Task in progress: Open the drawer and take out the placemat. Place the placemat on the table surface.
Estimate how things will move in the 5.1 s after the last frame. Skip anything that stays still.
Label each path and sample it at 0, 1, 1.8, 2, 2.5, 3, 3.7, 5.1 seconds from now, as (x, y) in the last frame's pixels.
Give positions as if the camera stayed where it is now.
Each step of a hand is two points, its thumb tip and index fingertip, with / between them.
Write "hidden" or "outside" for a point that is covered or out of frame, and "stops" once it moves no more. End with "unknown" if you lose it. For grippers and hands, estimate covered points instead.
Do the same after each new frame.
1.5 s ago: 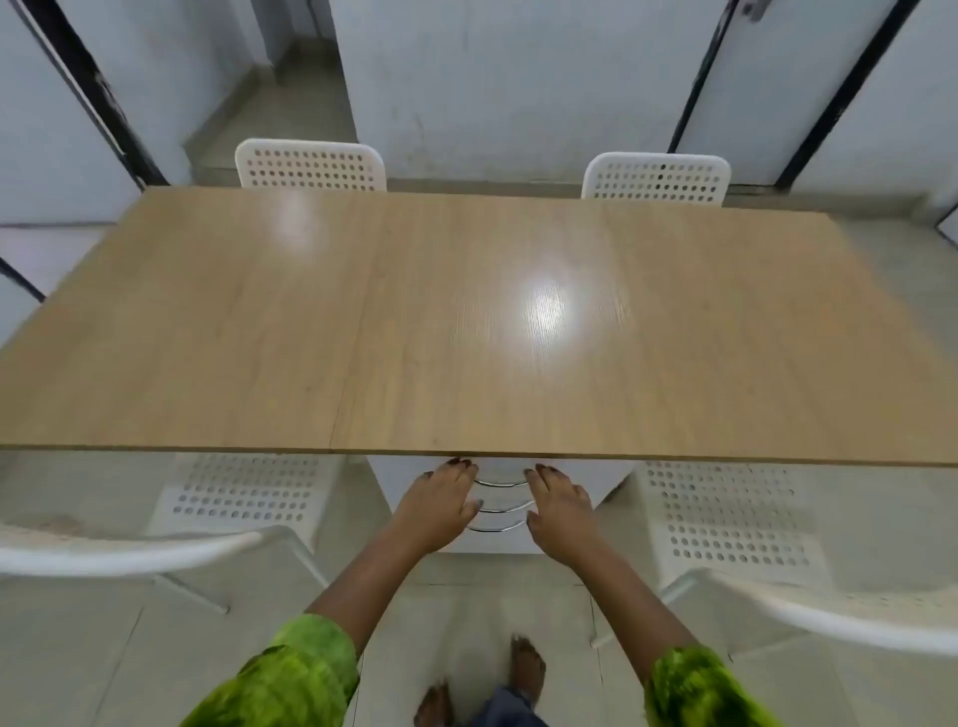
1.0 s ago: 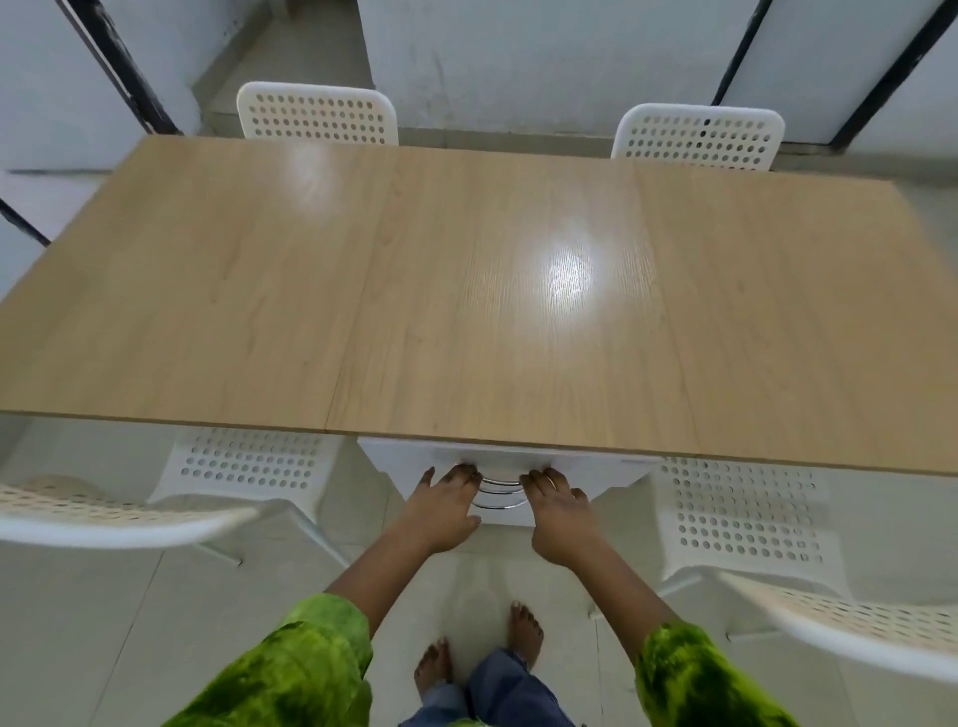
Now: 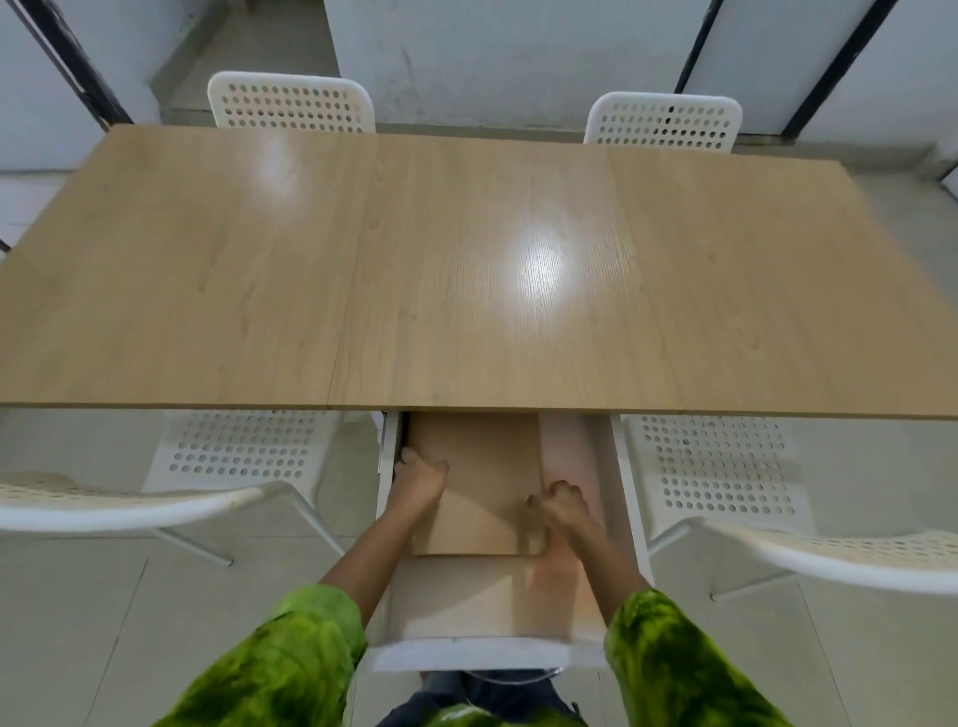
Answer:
stack of tan placemats: (476, 487) (523, 552) (697, 597) (664, 555) (528, 379) (503, 245) (506, 269) (545, 352)
left hand: (442, 460)/(407, 449) (516, 472)/(490, 453) (719, 489)/(715, 491) (650, 449)/(678, 470) (468, 329)/(491, 331) (431, 317)/(440, 310) (453, 339)/(455, 337) (432, 288)/(418, 277)
right hand: (526, 495)/(550, 489) (571, 519)/(567, 499) (707, 543)/(674, 518) (677, 508)/(639, 481) (595, 342)/(567, 337) (587, 138)/(574, 141) (553, 222)/(542, 199) (626, 235)/(651, 215)

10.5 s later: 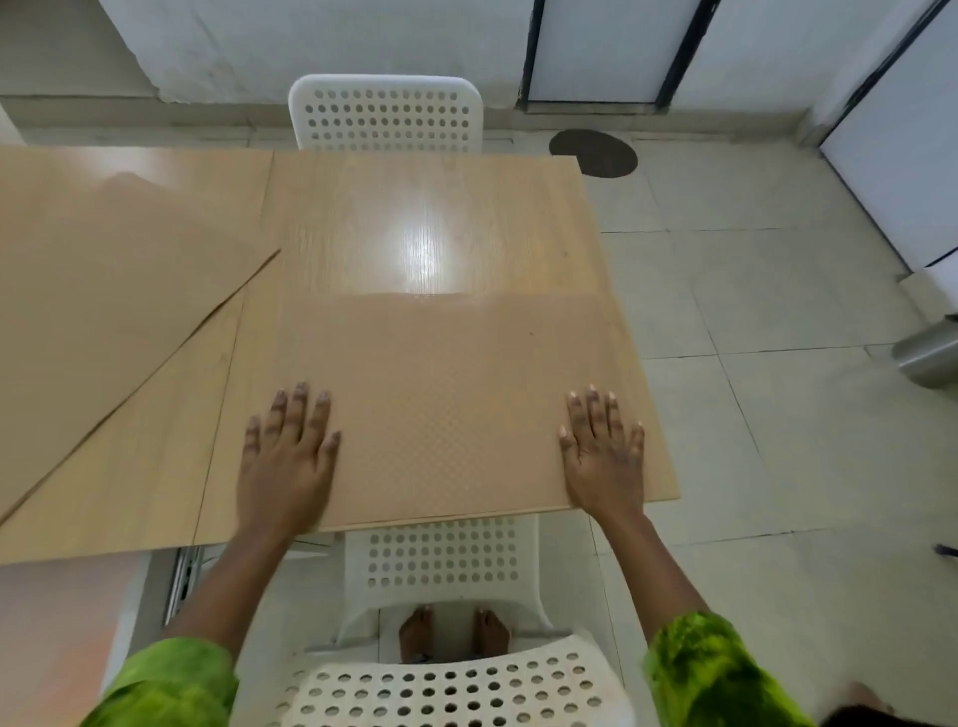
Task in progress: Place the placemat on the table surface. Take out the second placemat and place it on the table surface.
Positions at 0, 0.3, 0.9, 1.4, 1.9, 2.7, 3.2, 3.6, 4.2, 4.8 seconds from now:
left hand: (335, 434)/(317, 388) (329, 435)/(310, 390) (32, 637)/(74, 598) outside outside outside outside outside outside outside
right hand: (567, 428)/(579, 390) (563, 426)/(577, 389) (252, 572)/(241, 558) outside outside outside outside outside outside outside

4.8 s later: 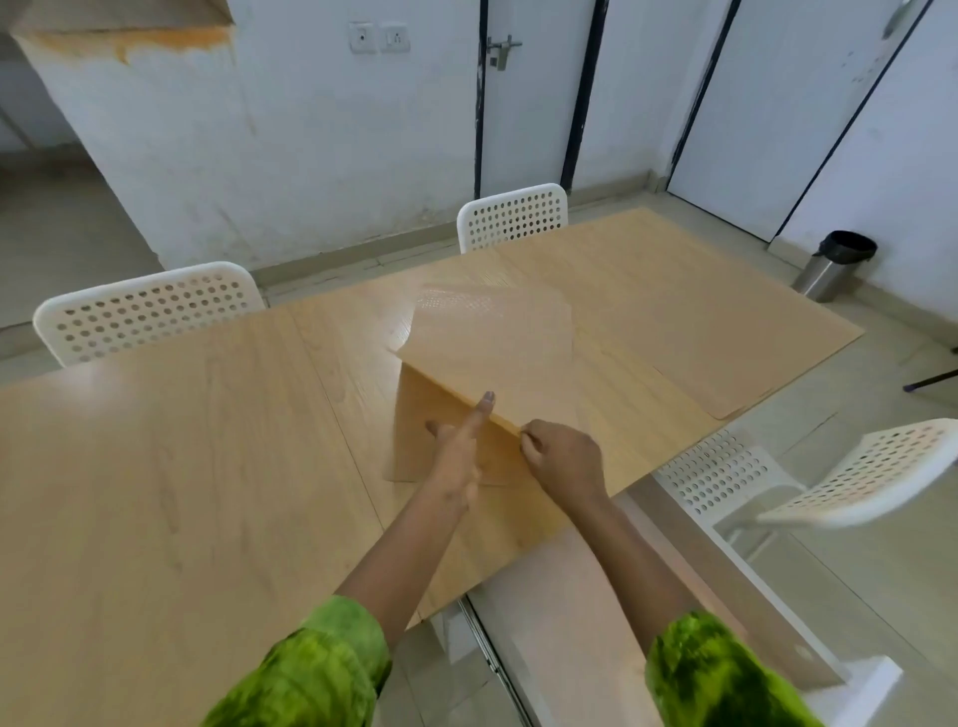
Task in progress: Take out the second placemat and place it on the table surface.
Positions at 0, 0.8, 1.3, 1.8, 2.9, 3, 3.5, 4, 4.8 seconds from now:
tan placemat: (486, 352) (202, 552) (151, 630) (147, 638) (141, 623) stops
left hand: (491, 397)/(440, 420) outside outside outside outside outside (130, 706)/(128, 650) outside (283, 510)/(286, 470)
right hand: (527, 430)/(523, 437) (407, 481)/(411, 473) (328, 539)/(325, 533) (329, 550)/(363, 521) (279, 467)/(298, 431) (276, 466)/(299, 429) (139, 690)/(168, 616) (286, 592)/(309, 533) (443, 499)/(444, 470)

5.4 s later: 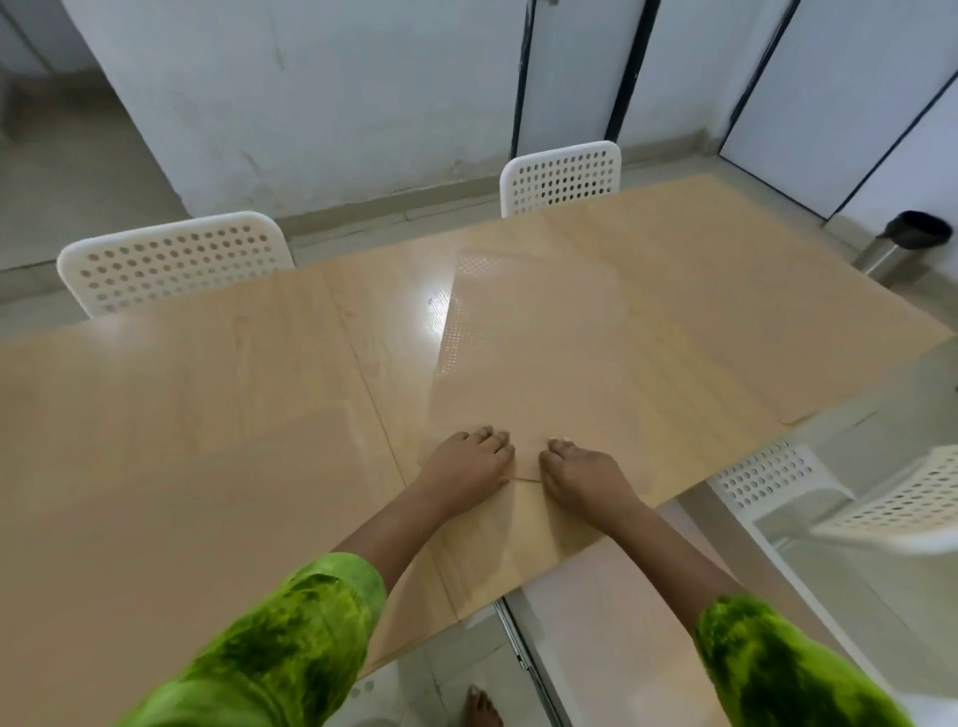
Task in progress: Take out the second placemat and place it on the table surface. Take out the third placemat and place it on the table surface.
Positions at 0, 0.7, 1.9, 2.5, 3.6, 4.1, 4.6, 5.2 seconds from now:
tan placemat: hidden hidden (475, 395) (226, 533) outside outside outside (5, 206)
left hand: (504, 473)/(501, 447) (524, 475)/(524, 432) (431, 424)/(426, 386) outside/(2, 565) outside outside outside outside
right hand: (555, 481)/(568, 497) (555, 477)/(551, 453) (550, 386)/(539, 391) (440, 414)/(436, 420) outside outside outside (98, 249)/(87, 236)

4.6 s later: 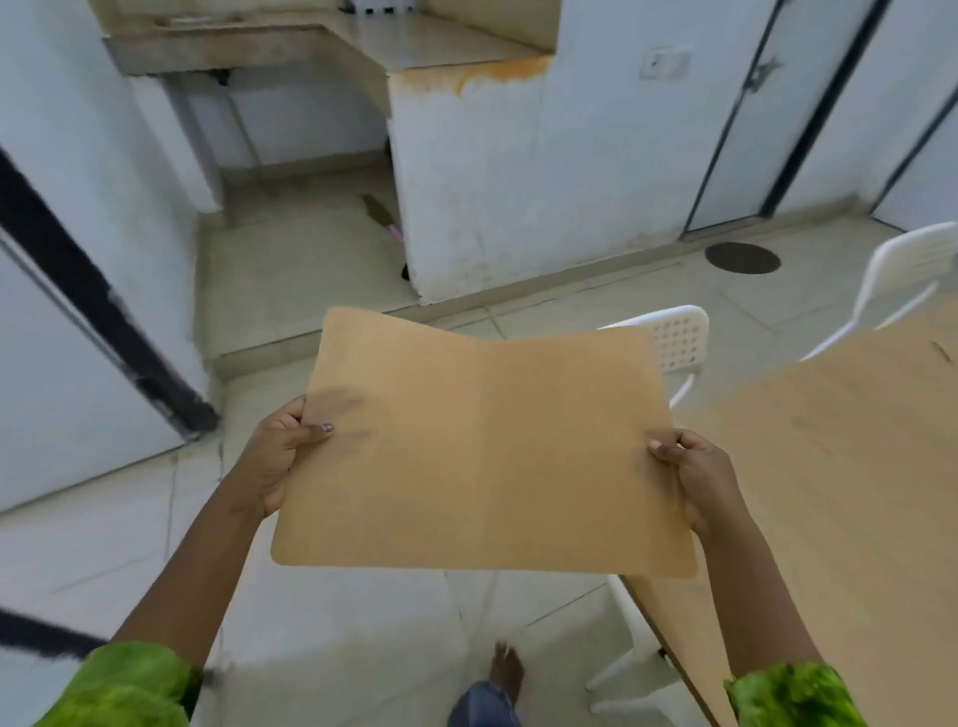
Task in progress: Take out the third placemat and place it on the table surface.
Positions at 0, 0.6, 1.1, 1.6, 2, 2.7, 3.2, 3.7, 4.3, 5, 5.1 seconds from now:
tan placemat: (486, 450) (565, 311) (617, 304) (715, 348) (734, 390) (758, 466) (769, 472) (770, 471) (782, 466) stops
left hand: (335, 431)/(346, 403) (474, 261)/(489, 243) (571, 231)/(591, 225) (710, 267)/(734, 269) (799, 319)/(829, 328) (841, 398)/(872, 408) (863, 412)/(900, 425) (866, 415)/(897, 428) (895, 464)/(949, 489) (910, 481)/outside (922, 474)/outside
right hand: (649, 445)/(645, 438) (686, 356)/(687, 345) (704, 389)/(707, 379) (743, 453)/(748, 445) (682, 477)/(687, 464) (663, 524)/(659, 538) (667, 528)/(660, 540) (665, 527)/(661, 523) (788, 527)/(800, 566) (826, 551)/(858, 616) (784, 589)/(800, 651)

